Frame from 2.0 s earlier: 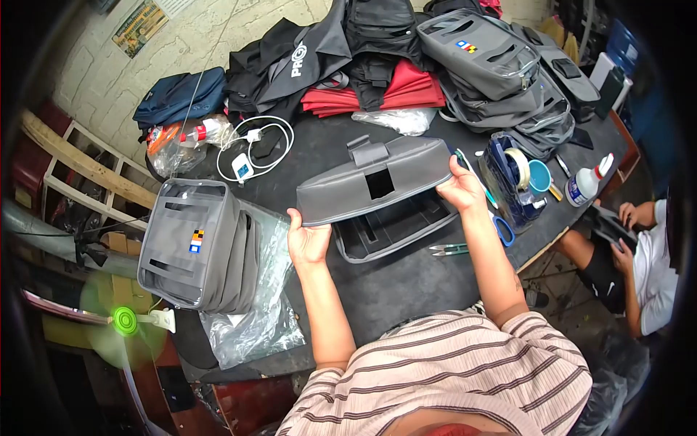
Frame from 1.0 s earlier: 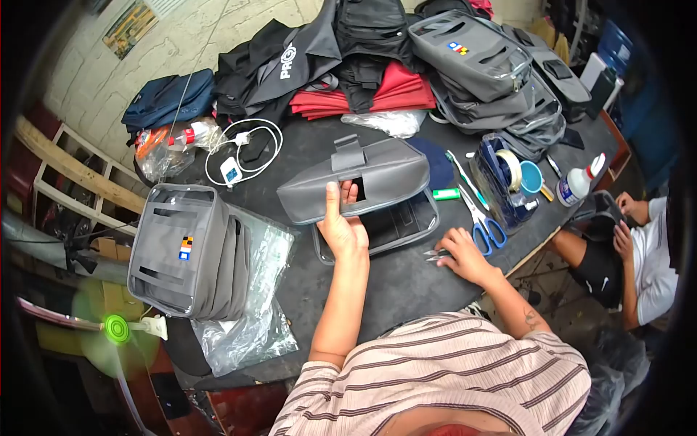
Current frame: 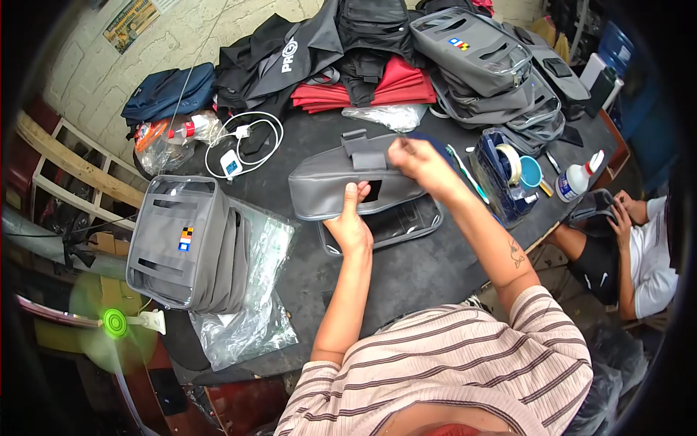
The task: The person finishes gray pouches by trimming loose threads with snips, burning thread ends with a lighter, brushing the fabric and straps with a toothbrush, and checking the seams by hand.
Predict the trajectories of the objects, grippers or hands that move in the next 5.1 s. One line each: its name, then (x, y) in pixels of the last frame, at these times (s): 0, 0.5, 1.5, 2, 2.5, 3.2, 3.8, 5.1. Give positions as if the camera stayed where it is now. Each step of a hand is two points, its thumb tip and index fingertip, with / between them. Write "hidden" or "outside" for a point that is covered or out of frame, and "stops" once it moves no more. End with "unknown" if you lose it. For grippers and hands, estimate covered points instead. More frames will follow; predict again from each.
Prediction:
gray fabric pouch with strap: (362, 191) (358, 189) (340, 190) (345, 190) (343, 190) (338, 190) (335, 192) (352, 186)
green thread snips: (405, 146) (401, 167) (387, 160) (393, 164) (363, 185) (354, 191) (351, 190) (430, 240)
left hand: (352, 182)/(338, 175) (345, 185)/(332, 176) (352, 143)/(334, 119) (343, 171)/(340, 166) (337, 168)/(337, 167) (336, 169)/(336, 175) (334, 166)/(336, 166) (337, 147)/(345, 160)
right hand: (390, 157)/(394, 162) (383, 177)/(381, 168) (356, 185)/(365, 138) (369, 170)/(387, 143) (365, 194)/(363, 166) (358, 195)/(349, 165) (352, 194)/(346, 163) (469, 181)/(469, 174)

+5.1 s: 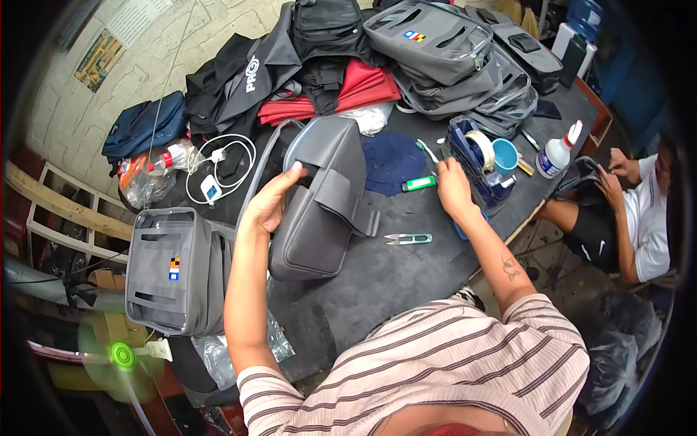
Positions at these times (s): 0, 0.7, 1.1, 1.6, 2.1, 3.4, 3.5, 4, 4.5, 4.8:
gray fabric pouch with strap: (318, 198) (310, 200) (313, 204) (320, 202) (329, 200) (337, 205) (335, 205) (337, 219) (338, 233) (325, 219)
green and white toothbrush: (437, 161) (368, 160) (361, 144) (369, 139) (378, 144) (383, 161) (382, 139) (360, 168) (423, 149) (381, 193)
left hand: (296, 164)/(309, 174) (289, 167)/(320, 169) (302, 167)/(329, 170) (305, 164)/(329, 166) (312, 165)/(334, 167) (286, 169)/(313, 167) (263, 174)/(295, 166) (265, 195)/(281, 177) (274, 235)/(287, 208) (290, 213)/(303, 187)
right hand: (442, 173)/(441, 167) (365, 175)/(371, 165) (358, 164)/(363, 151) (360, 161)/(368, 146) (365, 168)/(373, 151) (362, 166)/(369, 152) (377, 148)/(377, 146) (350, 172)/(353, 166) (422, 151)/(418, 154) (387, 191)/(379, 192)

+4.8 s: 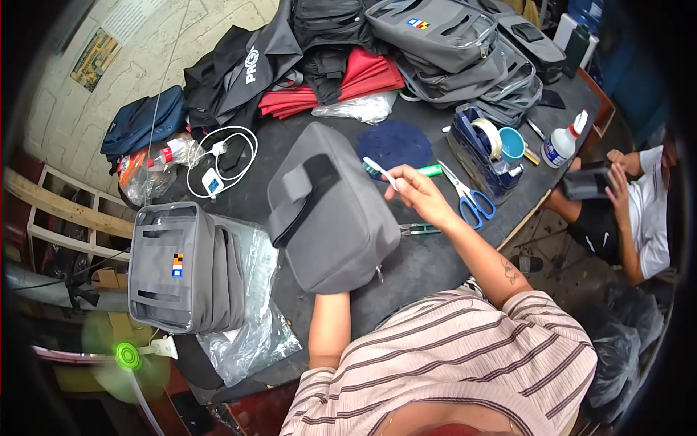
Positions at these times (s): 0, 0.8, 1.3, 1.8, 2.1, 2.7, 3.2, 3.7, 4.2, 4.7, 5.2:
gray fabric pouch with strap: (332, 209) (346, 224) (322, 212) (332, 211) (336, 210) (340, 210) (330, 211) (363, 157) (358, 159) (350, 159) (340, 165)
green thread snips: (417, 229) (417, 229) (417, 229) (407, 173) (371, 185) (373, 178) (374, 176) (421, 142) (386, 160) (383, 166) (367, 161)
green and white toothbrush: (392, 181) (384, 143) (428, 167) (440, 176) stops
left hand: (296, 204)/(308, 177) (315, 244)/(324, 212) (316, 218)/(322, 188) (336, 219)/(333, 190) (355, 217)/(349, 188) (374, 225)/(365, 194) (358, 225)/(348, 206) (329, 260)/(327, 238) (372, 173)/(360, 165) (356, 175)/(347, 169) (344, 173)/(336, 167)
right hand: (395, 180)/(387, 181) (364, 159)/(383, 148) (417, 176)/(421, 163) (407, 176)/(401, 162) (374, 195)/(366, 170) (361, 190)/(364, 178) (369, 181)/(364, 178) (398, 140)/(414, 127) (383, 165)/(386, 149) (379, 174)/(385, 155) (372, 172)/(372, 153)

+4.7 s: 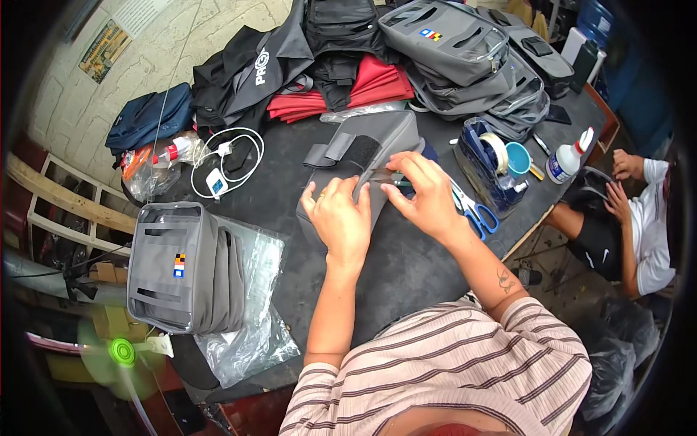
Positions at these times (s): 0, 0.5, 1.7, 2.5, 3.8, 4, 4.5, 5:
gray fabric pouch with strap: (359, 169) (350, 175) (351, 172) (349, 175) (371, 194) (370, 195) stops
green thread snips: (392, 178) (374, 175) (360, 178) (369, 151) (357, 186) (353, 188) (364, 170) (361, 172)
left hand: (364, 185)/(356, 179) (353, 183)/(346, 177) (336, 180)/(329, 181) (324, 177)/(314, 177) (343, 186)/(337, 176) (343, 186)/(338, 176) (331, 183)/(331, 179) (338, 184)/(336, 180)
right hand: (388, 186)/(395, 168) (381, 183)/(383, 165) (362, 182)/(366, 163) (353, 174)/(373, 136) (371, 192)/(376, 184) (375, 193)/(373, 183) (367, 194)/(375, 161) (366, 195)/(373, 158)

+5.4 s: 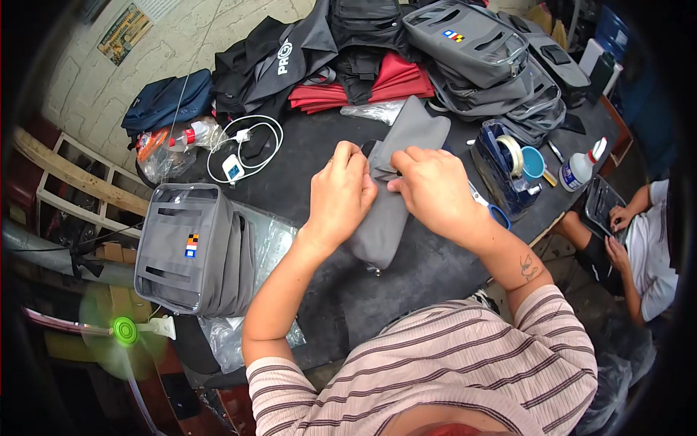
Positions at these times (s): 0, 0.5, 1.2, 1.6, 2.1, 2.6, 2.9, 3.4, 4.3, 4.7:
gray fabric pouch with strap: (389, 183) (390, 184) (394, 186) (354, 194) stops
green thread snips: (390, 174) (376, 176) (439, 123) (397, 147) (404, 171) (402, 169) (405, 180) (406, 188) (424, 186) (413, 179)
left hand: (366, 179)/(363, 171) (365, 179)/(362, 171) (385, 209)/(380, 203) (379, 182)/(381, 177) (361, 176)/(363, 180) (361, 179)/(366, 180) (361, 180)/(365, 181) (359, 180)/(363, 181) (409, 222)/(388, 211) (394, 234)/(387, 244)
right hand: (394, 184)/(401, 166) (390, 187)/(393, 178) (417, 138)/(423, 111) (402, 149)/(400, 146) (409, 167)/(411, 164) (405, 163)/(408, 162) (412, 174)/(413, 174) (410, 181)/(412, 180) (431, 188)/(425, 187) (410, 197)/(409, 193)

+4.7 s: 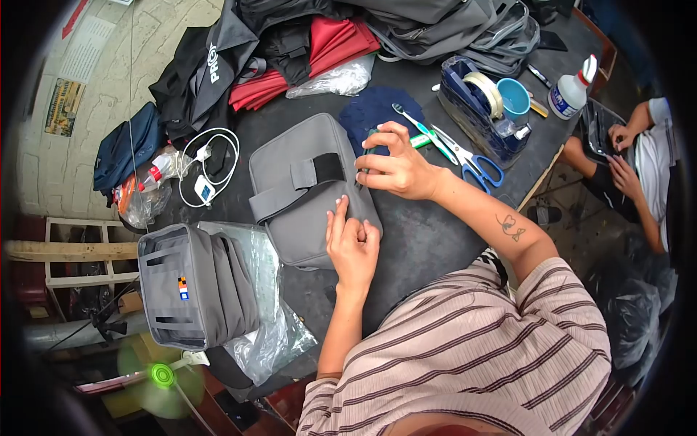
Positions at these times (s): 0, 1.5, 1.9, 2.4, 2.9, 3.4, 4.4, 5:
gray fabric pouch with strap: (314, 191) (311, 198) (312, 198) (312, 195) (311, 194) (316, 192) (293, 217) (302, 206)
green thread snips: (367, 159) (365, 170) (360, 173) (365, 173) (360, 173) (416, 170) (425, 182) (425, 182)
left hand: (366, 224)/(360, 237) (387, 237)/(364, 228) (377, 237)/(364, 230) (382, 225)/(372, 222) (381, 219)/(372, 217) (299, 267)/(311, 261) (345, 208)/(322, 181) (333, 184)/(321, 156)
right hand: (370, 181)/(367, 177) (378, 164)/(371, 157) (373, 171)/(375, 166) (377, 170)/(380, 166) (373, 172)/(373, 168) (416, 184)/(421, 171) (340, 205)/(324, 163) (384, 190)/(377, 179)

